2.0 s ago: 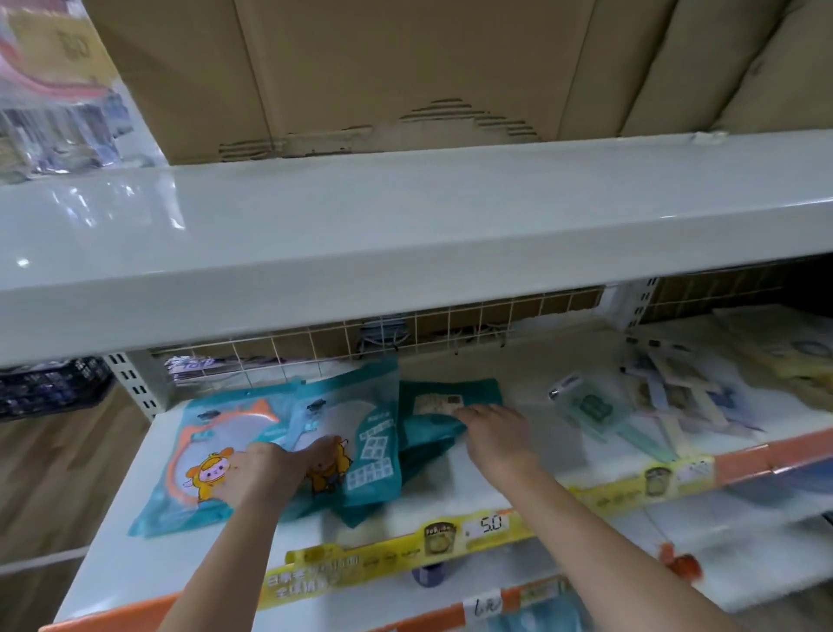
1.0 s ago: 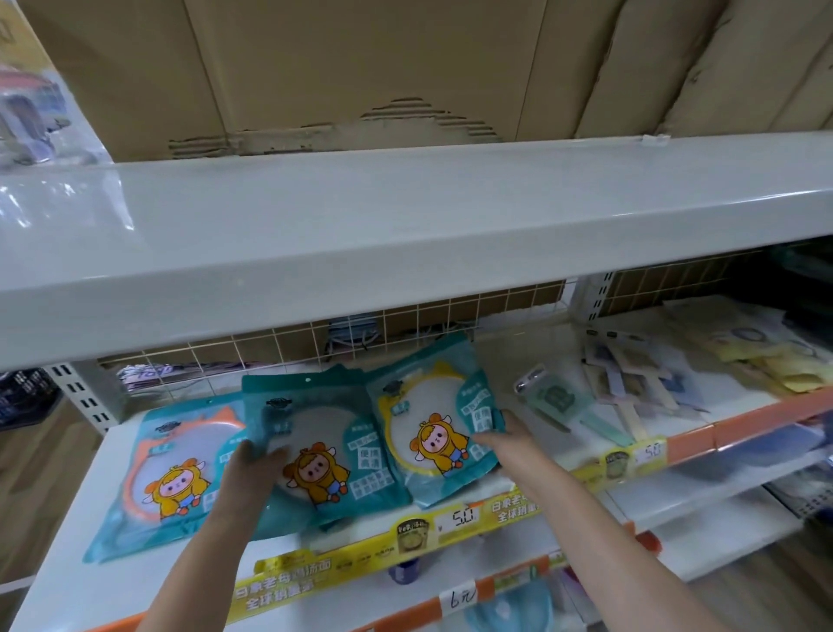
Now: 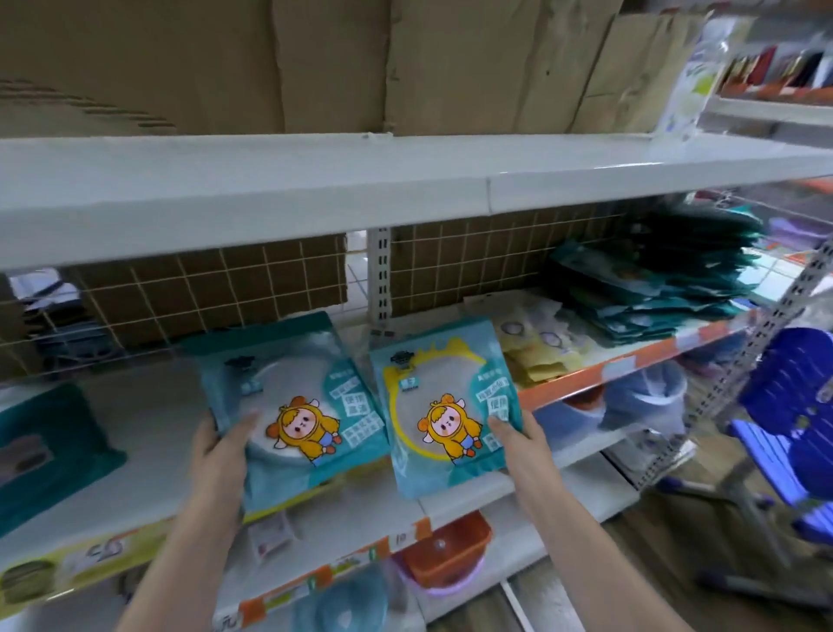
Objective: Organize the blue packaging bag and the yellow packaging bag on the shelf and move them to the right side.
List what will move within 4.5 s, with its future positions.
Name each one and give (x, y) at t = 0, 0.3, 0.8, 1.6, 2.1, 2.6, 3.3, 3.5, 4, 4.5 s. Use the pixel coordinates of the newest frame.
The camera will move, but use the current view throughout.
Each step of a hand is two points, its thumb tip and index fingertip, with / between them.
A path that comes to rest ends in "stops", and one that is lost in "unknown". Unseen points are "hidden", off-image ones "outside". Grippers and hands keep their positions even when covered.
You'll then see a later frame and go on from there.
teal bag with white mirror: (289, 410) (393, 384) (501, 332) (552, 309) (606, 257) (605, 265) (603, 263) (603, 263) hidden hidden
teal bag with yellow mirror: (446, 407) (537, 384) (621, 343) (624, 261) (635, 252) hidden hidden hidden hidden hidden
left hand: (256, 408)/(241, 400) (385, 381)/(366, 371) (509, 317)/(476, 325) (560, 306)/(550, 318) (605, 244)/(589, 251) (625, 255)/(571, 262) (494, 344)/(503, 349) (413, 409)/(428, 407) (217, 539)/(225, 537) outside/(16, 573)
right hand: (489, 417)/(490, 405) (582, 402)/(581, 389) (662, 364)/(660, 351) (655, 255)/(658, 239) (657, 260)/(643, 269) (651, 268)/(639, 263) (581, 305)/(569, 299) (518, 345)/(516, 349) (381, 413)/(384, 416) (243, 428)/(245, 432)

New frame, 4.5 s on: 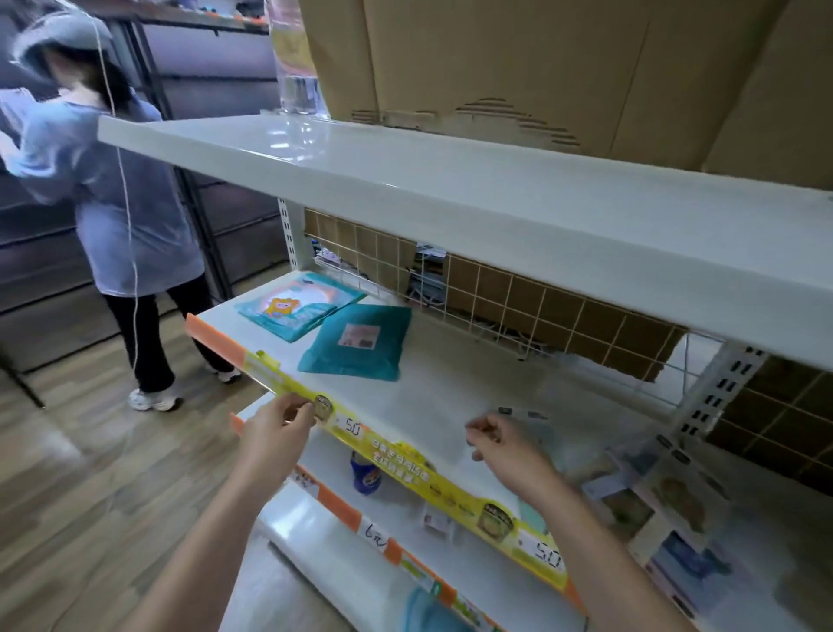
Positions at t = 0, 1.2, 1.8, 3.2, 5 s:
teal bag with orange mirror: (297, 304) (292, 298) (279, 313) (307, 335) hidden
teal bag with orange mirror: (358, 341) (349, 339) (343, 339) (362, 368) hidden
left hand: (307, 404)/(316, 405) (289, 327)/(289, 314) (282, 334)/(294, 339) (303, 334)/(281, 337) unknown
right hand: (468, 429)/(466, 434) (367, 356)/(408, 366) (343, 363)/(371, 363) (369, 383)/(414, 385) unknown

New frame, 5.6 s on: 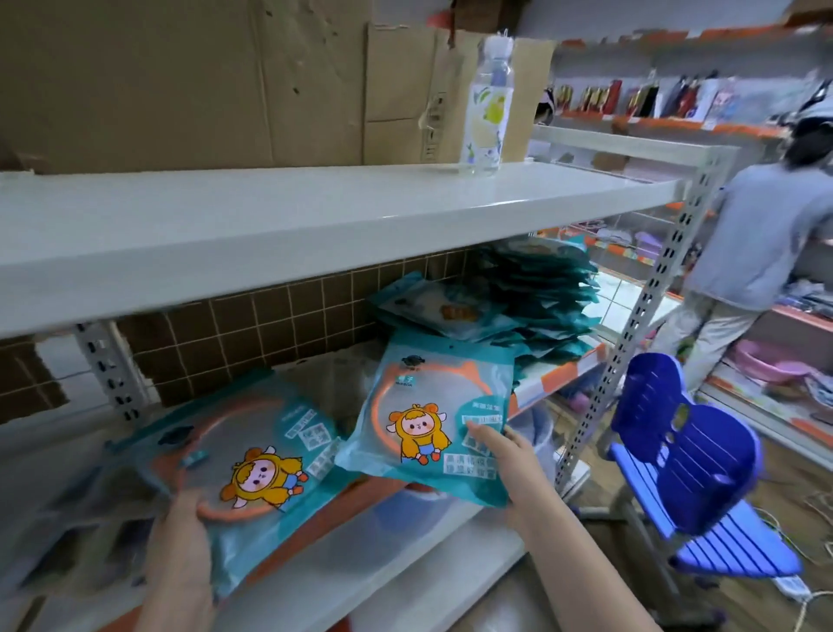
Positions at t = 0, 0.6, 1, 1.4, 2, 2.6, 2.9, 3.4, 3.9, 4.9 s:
teal bag with orange mirror: hidden hidden hidden (455, 294) (455, 292) (435, 300) stops
beige packaged hand mirror: (126, 487) (126, 487) (126, 487) (126, 487) (126, 487) (126, 487) (126, 487) (126, 487) (115, 490) outside

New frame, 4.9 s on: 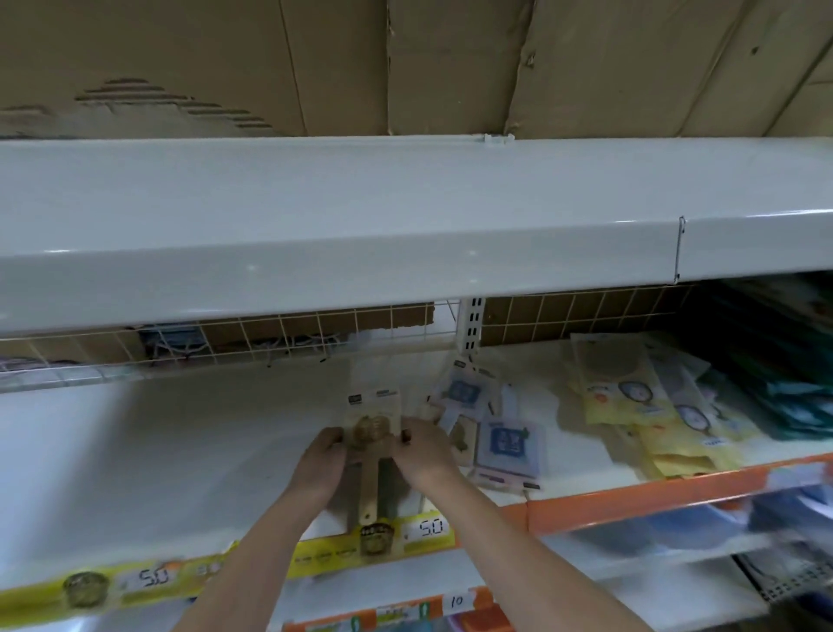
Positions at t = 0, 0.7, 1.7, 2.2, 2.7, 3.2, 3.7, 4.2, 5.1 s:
green packaged hand mirror: hidden (384, 486) (384, 486) (384, 486) (384, 486) (384, 486) (384, 484) (386, 485) (373, 343)
beige packaged hand mirror: (459, 439) (464, 441) (450, 431) (433, 463) (439, 426) (435, 423) (368, 423) (375, 423) (418, 387)
blue packaged hand mirror: (509, 444) (514, 446) (515, 434) (362, 429) (351, 436) (354, 445) hidden hidden hidden
blue packaged hand mirror: (463, 392) (463, 392) (463, 392) (417, 401) (371, 423) (374, 427) hidden hidden hidden
left hand: (338, 445)/(346, 433) (454, 427)/(436, 417) (420, 412)/(421, 422) (360, 510)/(356, 502) (349, 425)/(325, 438) (388, 432)/(354, 434) (336, 407)/(348, 430) (375, 406)/(379, 423) (409, 392)/(389, 361)
right hand: (391, 430)/(385, 436) (501, 459)/(536, 422) (552, 432)/(545, 417) (432, 434)/(428, 437) (422, 424)/(441, 435) (430, 425)/(451, 421) (392, 414)/(393, 410) (379, 425)/(391, 429) (427, 393)/(426, 367)

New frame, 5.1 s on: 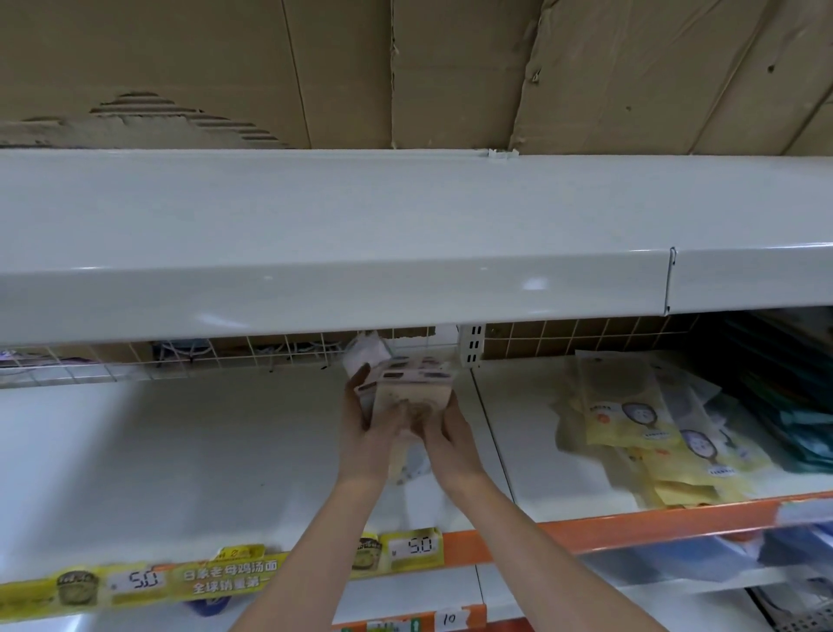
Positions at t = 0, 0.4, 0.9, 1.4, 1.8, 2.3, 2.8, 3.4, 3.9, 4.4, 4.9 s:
green packaged hand mirror: (368, 356) (369, 375) (370, 394) (358, 374) (331, 423) (368, 409) (374, 410) (320, 439) (318, 439) (320, 439) (301, 437)
beige packaged hand mirror: (413, 401) (379, 398) (290, 458) (311, 448) (342, 488) hidden hidden hidden hidden hidden hidden
left hand: (402, 407)/(385, 374) (392, 408)/(365, 378) (303, 449)/(293, 449) (301, 436)/(304, 442) (320, 410)/(310, 406) (371, 422)/(350, 386) (360, 415)/(355, 368) (300, 426)/(297, 433) (293, 439)/(300, 421) (299, 435)/(297, 420) (377, 392)/(375, 377)
right hand: (421, 408)/(423, 381) (394, 412)/(384, 366) (396, 428)/(398, 411) (378, 409)/(369, 430) (370, 422)/(376, 435) (381, 422)/(379, 391) (395, 431)/(397, 377) (341, 425)/(346, 429) (345, 453)/(342, 449) (333, 466)/(322, 449) (498, 421)/(482, 413)

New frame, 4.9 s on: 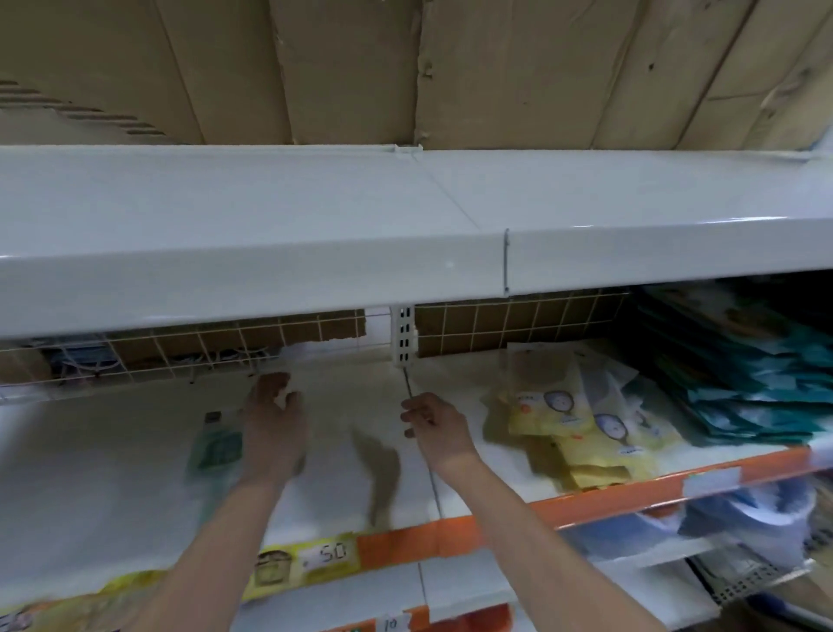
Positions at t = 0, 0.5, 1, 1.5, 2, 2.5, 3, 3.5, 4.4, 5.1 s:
bunch of yellow mirror bags: (548, 391) (554, 391) (570, 404) (603, 413) (603, 418) (528, 381) (469, 390) (431, 428) (414, 455) (414, 455)
bunch of yellow mirror bags: (612, 430) (609, 430) (613, 417) (582, 481) (595, 428) (595, 428) (595, 428) (595, 428) (577, 437) (550, 419)
left hand: (288, 396)/(287, 381) (541, 389)/(496, 387) (576, 409)/(536, 401) (603, 391)/(573, 377) (569, 375)/(528, 380) (526, 365)/(469, 340) (483, 405)/(429, 379) (426, 411)/(387, 419) (552, 407)/(549, 418) (590, 394)/(564, 384)
right hand: (415, 417)/(398, 410) (600, 386)/(628, 384) (640, 404)/(640, 400) (618, 386)/(632, 402) (612, 398)/(615, 392) (534, 384)/(544, 344) (490, 416)/(495, 372) (449, 415)/(454, 387) (631, 403)/(652, 395) (584, 400)/(595, 371)

